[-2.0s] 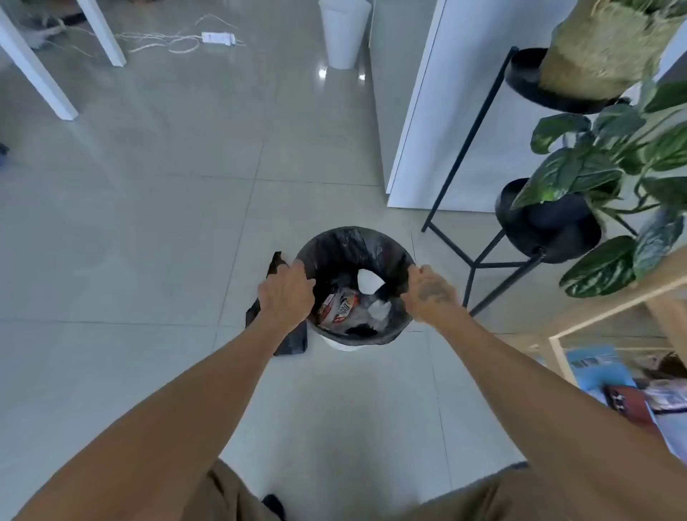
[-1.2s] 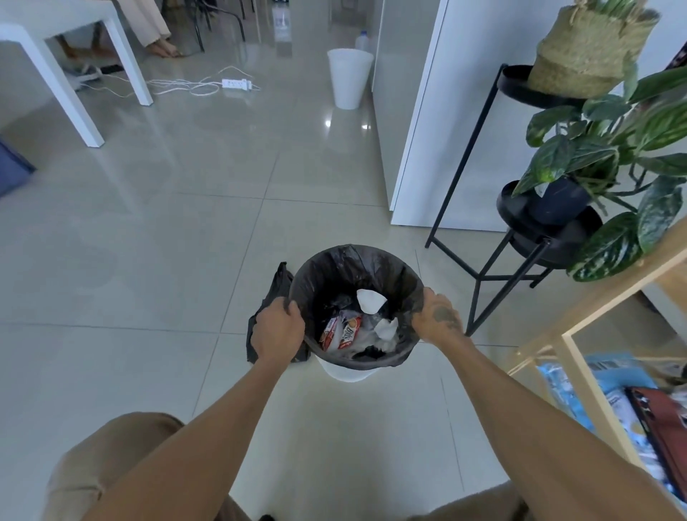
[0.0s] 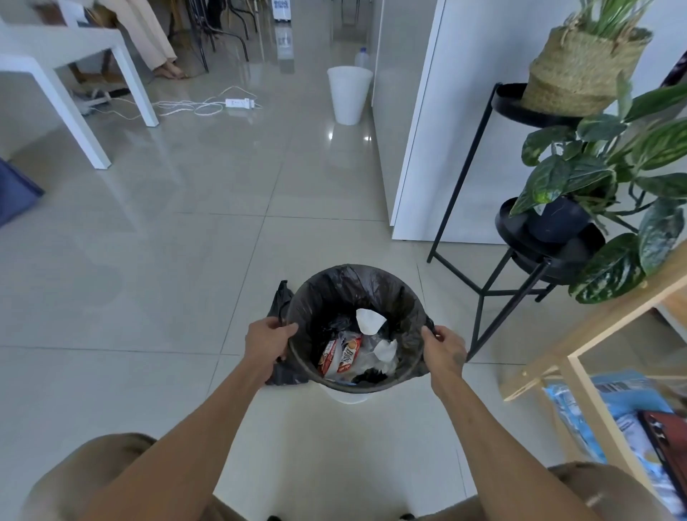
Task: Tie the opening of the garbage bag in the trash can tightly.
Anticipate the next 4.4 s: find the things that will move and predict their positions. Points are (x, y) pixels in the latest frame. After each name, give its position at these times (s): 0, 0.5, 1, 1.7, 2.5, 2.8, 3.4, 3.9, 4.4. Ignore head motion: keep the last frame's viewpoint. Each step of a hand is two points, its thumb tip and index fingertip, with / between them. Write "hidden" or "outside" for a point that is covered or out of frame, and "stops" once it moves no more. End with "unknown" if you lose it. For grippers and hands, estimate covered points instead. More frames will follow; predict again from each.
black garbage bag filled with trash: (356, 328) (337, 342) (332, 348) (329, 356) (337, 363) (335, 359) (336, 362) (343, 362) (337, 371)
left hand: (295, 326)/(291, 331) (265, 359)/(270, 350) (251, 323)/(255, 330) (272, 255)/(265, 274) (336, 287)/(347, 282) (338, 288)/(336, 285) (341, 291)/(340, 277) (328, 314)/(343, 304) (347, 334)/(339, 334)
right hand: (428, 328)/(424, 334) (407, 306)/(404, 316) (392, 295)/(385, 283) (386, 262)/(381, 262) (363, 288)/(366, 273) (369, 295)/(358, 289) (358, 291)/(355, 290) (358, 281)/(356, 285) (353, 326)/(357, 332)

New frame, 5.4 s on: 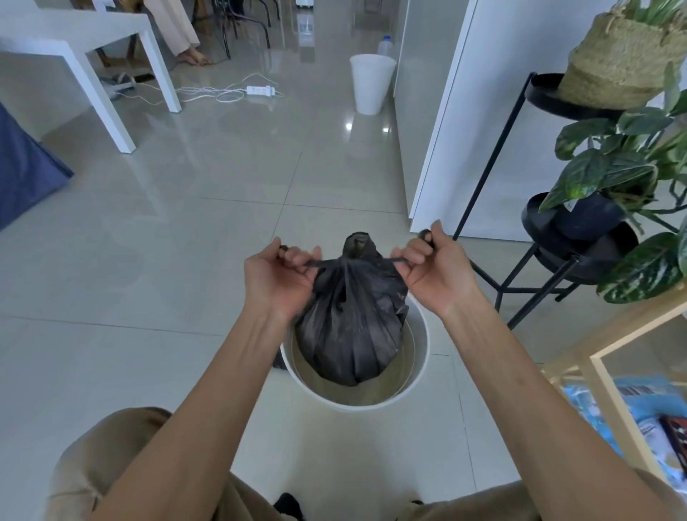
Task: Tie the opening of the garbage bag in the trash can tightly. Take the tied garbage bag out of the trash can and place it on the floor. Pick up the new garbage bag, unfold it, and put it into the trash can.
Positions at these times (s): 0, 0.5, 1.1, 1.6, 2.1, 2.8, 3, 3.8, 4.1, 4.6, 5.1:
black garbage bag filled with trash: (352, 317) (355, 334) (402, 327) (518, 405) (481, 416) (465, 425) stops
new empty black garbage bag: (278, 360) (278, 360) (278, 360) (278, 360) (278, 360) (278, 360) (278, 360) (283, 310) (275, 315) (250, 316) (277, 256)
left hand: (285, 243)/(280, 256) (259, 280)/(248, 284) (380, 306)/(369, 268) (488, 365)/(487, 358) (457, 390)/(464, 394) (414, 308)/(426, 306) (315, 278)/(327, 281) (278, 341)/(265, 339) (271, 358)/(265, 358) (232, 340)/(235, 331) (253, 290)/(248, 267)
right hand: (434, 223)/(429, 242) (458, 276)/(465, 291) (441, 314)/(456, 282) (567, 389)/(573, 382) (524, 401)/(523, 394) (470, 342)/(473, 327) (425, 316)/(425, 293) (412, 302)/(402, 290) (411, 305)/(400, 294) (411, 321)/(402, 307) (356, 279)/(376, 243)

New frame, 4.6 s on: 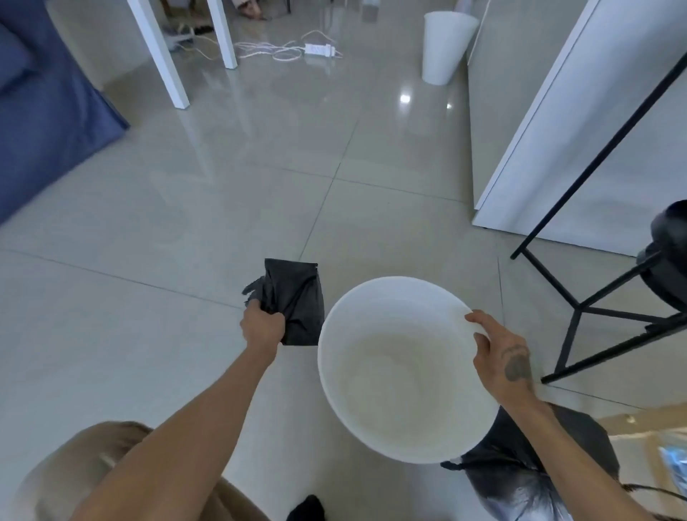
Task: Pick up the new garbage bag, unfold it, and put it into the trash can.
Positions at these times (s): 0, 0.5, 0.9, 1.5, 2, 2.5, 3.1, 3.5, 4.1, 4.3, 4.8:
new empty black garbage bag: (291, 301) (343, 246) (398, 317) (364, 306) (405, 342) (454, 323) (422, 340) (415, 333) (412, 329) (415, 334) (426, 366)
left hand: (269, 324)/(273, 314) (305, 284)/(302, 255) (392, 339)/(326, 259) (353, 300)/(341, 288) (400, 342)/(400, 312) (426, 291)/(405, 265) (404, 305)/(416, 295) (346, 289)/(365, 289) (330, 290)/(344, 284) (307, 235)/(293, 214) (435, 361)/(416, 336)
right hand: (479, 337)/(470, 318) (432, 285)/(461, 241) (442, 297)/(443, 263) (433, 374)/(414, 372) (440, 325)/(441, 290) (435, 323)/(457, 300) (425, 327)/(421, 316) (473, 333)/(463, 324) (485, 300)/(484, 286) (475, 308)/(481, 295) (466, 331)/(474, 317)

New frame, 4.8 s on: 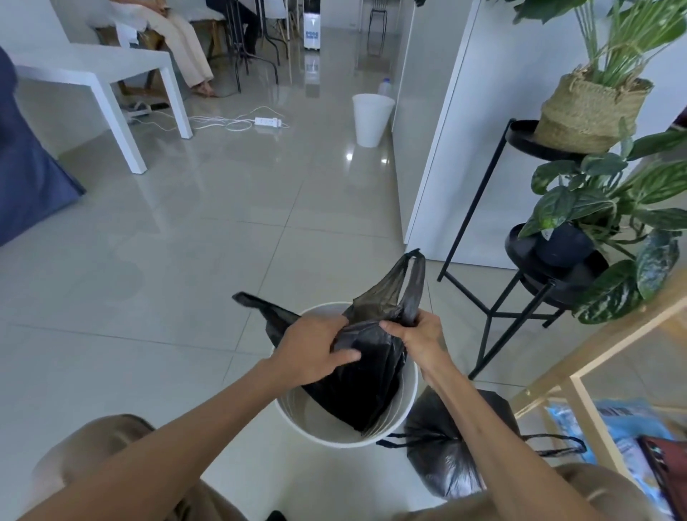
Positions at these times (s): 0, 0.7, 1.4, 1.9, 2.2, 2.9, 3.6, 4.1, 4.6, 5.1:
new empty black garbage bag: (352, 354) (352, 361) (343, 362) (345, 368) (348, 364) (351, 359) (355, 351) (347, 351) (342, 360) (340, 368)
left hand: (356, 348)/(344, 334) (321, 365)/(337, 365) (329, 334)/(337, 328) (299, 372)/(295, 338) (299, 372)/(299, 314) (280, 346)/(312, 300) (318, 322)/(320, 301) (313, 299)/(316, 321) (299, 310)/(301, 319) (273, 347)/(271, 348)
right hand: (380, 327)/(386, 317) (389, 317)/(397, 293) (431, 303)/(438, 269) (444, 320)/(421, 285) (403, 299)/(401, 263) (412, 380)/(394, 324) (394, 341)/(393, 305) (388, 328)/(386, 333) (405, 347)/(407, 340) (410, 355)/(409, 362)

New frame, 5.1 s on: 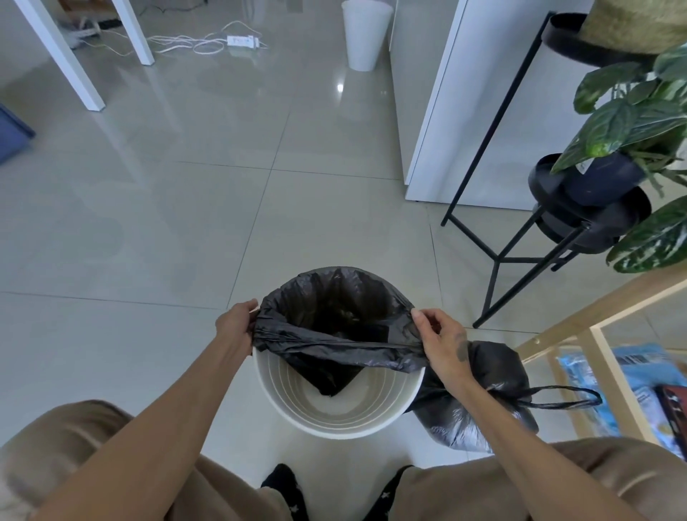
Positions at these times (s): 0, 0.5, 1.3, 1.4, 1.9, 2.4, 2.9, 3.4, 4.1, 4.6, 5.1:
new empty black garbage bag: (338, 325) (334, 329) (339, 336) (340, 338) (334, 345) (337, 345) (335, 344) (340, 332) stops
left hand: (263, 305)/(261, 307) (251, 328)/(266, 325) (284, 370)/(280, 352) (273, 364)/(270, 361) (279, 403)/(260, 426) (287, 388)/(293, 410) (231, 317)/(248, 321) (226, 312)/(276, 314) (234, 303)/(278, 311) (325, 384)/(315, 339) (370, 372)/(352, 356)
right hand: (416, 311)/(415, 317) (423, 315)/(414, 325) (393, 433)/(393, 337) (394, 426)/(397, 356) (394, 415)/(404, 411) (388, 433)/(378, 403) (416, 330)/(427, 316) (426, 331)/(402, 332) (310, 380)/(322, 379) (370, 377)/(370, 344) (334, 314)/(316, 299)

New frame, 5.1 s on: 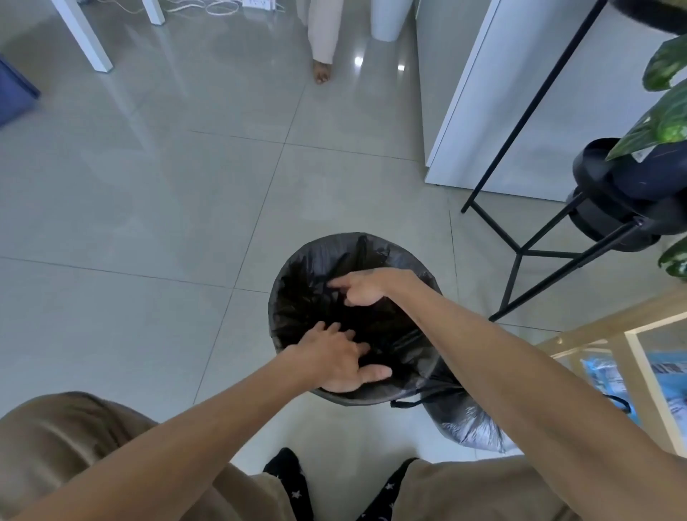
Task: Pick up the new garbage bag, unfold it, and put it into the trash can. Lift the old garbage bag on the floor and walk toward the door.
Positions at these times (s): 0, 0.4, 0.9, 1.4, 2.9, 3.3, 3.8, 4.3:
white plastic trash can: (355, 320) (355, 320) (355, 320) (355, 320) (435, 222) (431, 216) stops
black garbage bag filled with trash: (467, 408) (467, 408) (467, 408) (467, 408) (467, 408) (467, 408) (467, 408) (484, 404)
new empty black garbage bag: (355, 318) (354, 316) (355, 316) (354, 316) (443, 206) (439, 199) stops
left hand: (386, 366)/(365, 347) (392, 365)/(363, 358) (306, 340)/(321, 283) (320, 335)/(330, 269) (394, 218)/(397, 189) (396, 205)/(396, 184) (418, 217)/(399, 207) (474, 412)/(478, 422)
right hand: (348, 301)/(330, 284) (339, 294)/(333, 264) (373, 375)/(371, 310) (354, 365)/(361, 317) (513, 232)/(518, 220) (503, 223)/(506, 214) (495, 262)/(513, 247) (581, 453)/(583, 429)

